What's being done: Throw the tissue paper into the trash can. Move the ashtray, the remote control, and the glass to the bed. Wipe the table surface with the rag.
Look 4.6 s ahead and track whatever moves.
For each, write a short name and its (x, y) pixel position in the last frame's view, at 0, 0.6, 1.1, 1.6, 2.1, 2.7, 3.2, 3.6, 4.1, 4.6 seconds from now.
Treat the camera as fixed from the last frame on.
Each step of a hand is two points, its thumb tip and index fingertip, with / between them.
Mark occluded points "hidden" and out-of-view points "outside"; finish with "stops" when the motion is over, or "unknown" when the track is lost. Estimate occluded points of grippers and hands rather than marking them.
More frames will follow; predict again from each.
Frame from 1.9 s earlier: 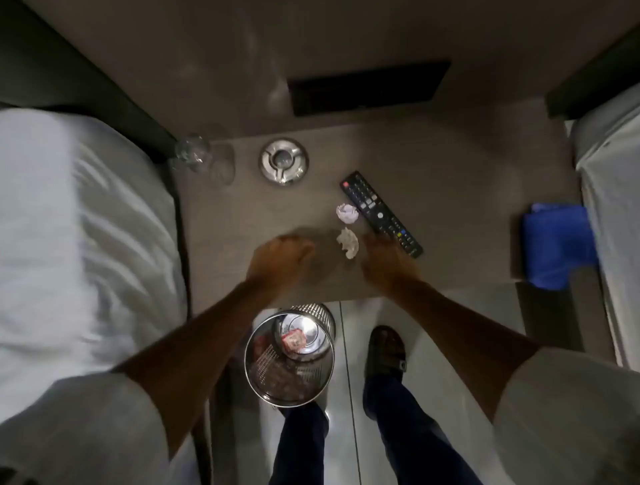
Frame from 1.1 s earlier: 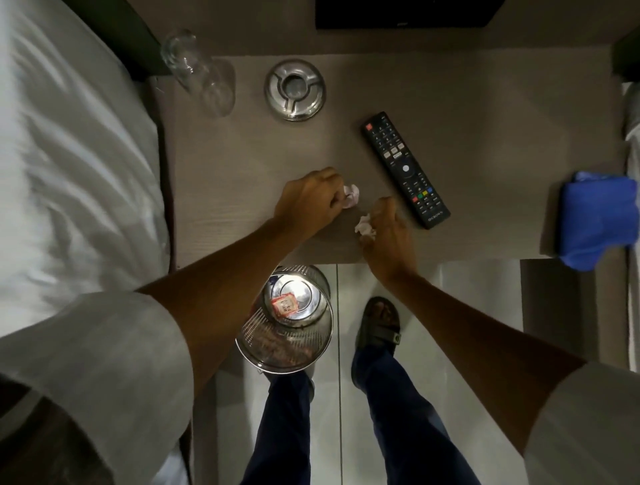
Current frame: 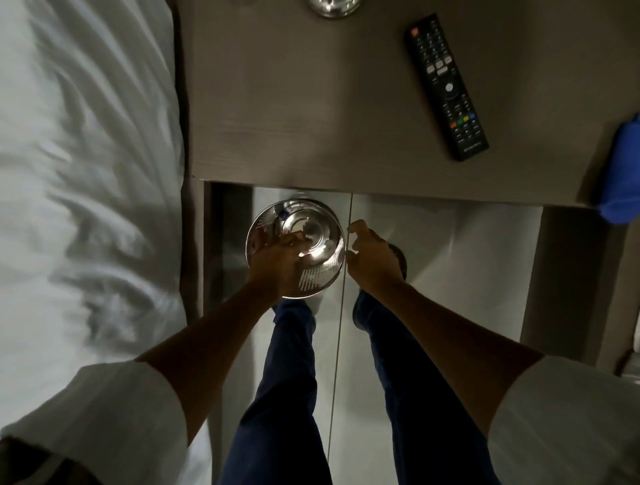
crumpled off-white tissue: (352, 243) hidden hidden hidden (261, 222) (261, 222) (261, 222) (261, 222) hidden hidden
round metal ashtray: (335, 5) (335, 5) (318, 58) outside outside outside outside outside hidden hidden
black remote control: (448, 87) (445, 76) (424, 82) outside outside outside outside outside hidden hidden
blue rag: (623, 172) (623, 172) (623, 172) (623, 172) (623, 172) (623, 172) (623, 172) (623, 172) (623, 172) (602, 158)
left hand: (310, 254)/(307, 245) (376, 30)/outside (351, 80)/(328, 23) outside outside outside outside outside (339, 131)/(328, 107) (396, 117)/(382, 77)
right hand: (346, 247)/(349, 229) (442, 131)/(468, 93) (412, 137)/(442, 112) outside outside outside outside outside (400, 120)/(421, 84) (600, 149)/(637, 139)

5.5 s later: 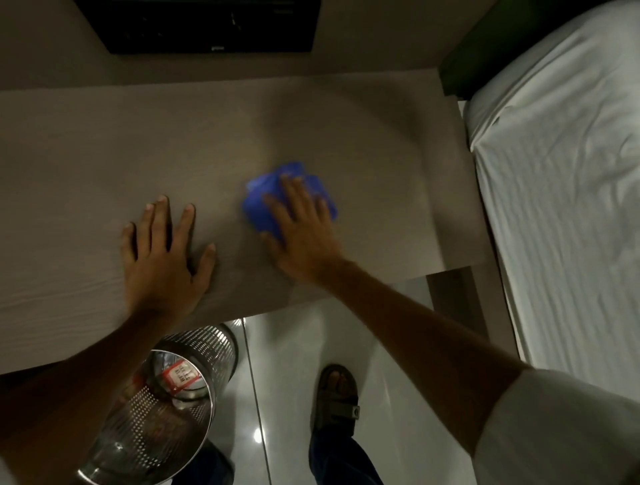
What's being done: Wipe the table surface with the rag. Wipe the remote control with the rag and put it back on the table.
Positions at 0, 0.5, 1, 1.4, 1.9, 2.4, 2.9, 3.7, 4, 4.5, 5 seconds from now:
blue rag: (288, 203) (407, 144) (392, 109) (308, 102) outside (27, 204) (117, 316) outside outside hidden hidden
left hand: (209, 246)/(183, 208) (207, 247)/(182, 211) (208, 247)/(184, 212) (209, 248)/(185, 212) (17, 312)/outside (8, 314)/outside (48, 334)/(23, 295) outside outside outside outside/(46, 297)
right hand: (268, 235)/(272, 193) (380, 150)/(407, 131) (379, 125)/(390, 109) (303, 107)/(320, 82) (4, 211)/(2, 173) (99, 196)/(113, 158) (191, 302)/(198, 257) (162, 372)/(139, 322) (70, 373)/(57, 305) outside (66, 354)/(37, 266)

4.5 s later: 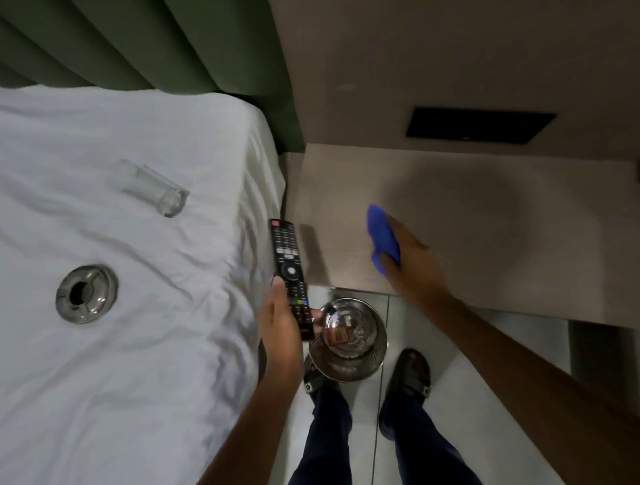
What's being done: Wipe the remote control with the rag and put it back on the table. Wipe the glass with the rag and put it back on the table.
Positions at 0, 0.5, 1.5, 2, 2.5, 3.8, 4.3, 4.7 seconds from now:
black remote control: (291, 276) (404, 247) (443, 242) stops
clear drinking glass: (153, 188) (153, 188) (153, 188) (153, 188) (184, 205) (346, 213) (346, 161) (332, 158)
blue rag: (382, 238) (412, 241) (489, 275) (341, 206) (220, 219) (382, 198) (404, 213) (399, 206)
left hand: (282, 280)/(295, 281) (364, 222)/(399, 245) (418, 242)/(409, 235) (214, 174)/(210, 139) (166, 233)/(166, 193) (358, 233)/(329, 212) (357, 176)/(335, 169) (351, 173)/(312, 159)
right hand: (379, 251)/(386, 216) (409, 269)/(406, 232) (486, 285)/(492, 261) (332, 220)/(345, 190) (225, 229)/(222, 191) (394, 187)/(383, 189) (416, 206)/(414, 201) (408, 198)/(407, 195)

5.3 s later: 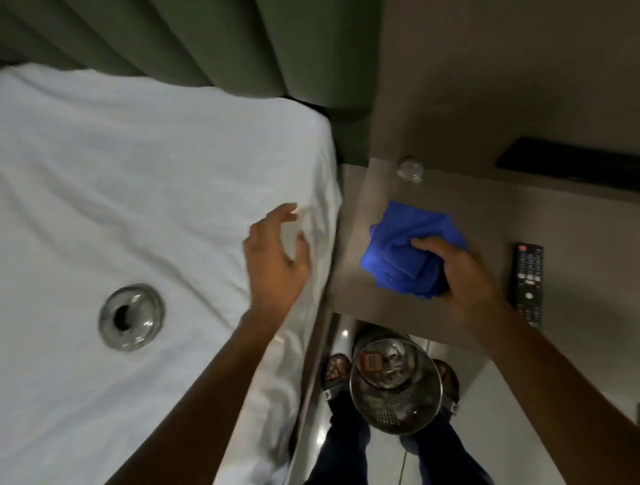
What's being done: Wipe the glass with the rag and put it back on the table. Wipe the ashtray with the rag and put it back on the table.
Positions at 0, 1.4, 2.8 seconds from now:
round metal ashtray: (131, 317) (415, 287) (494, 207)
blue rag: (410, 250) (453, 274) outside
left hand: (299, 233)/(291, 205) (402, 289)/(408, 285) outside
right hand: (418, 237)/(406, 243) (438, 298)/(440, 262) outside

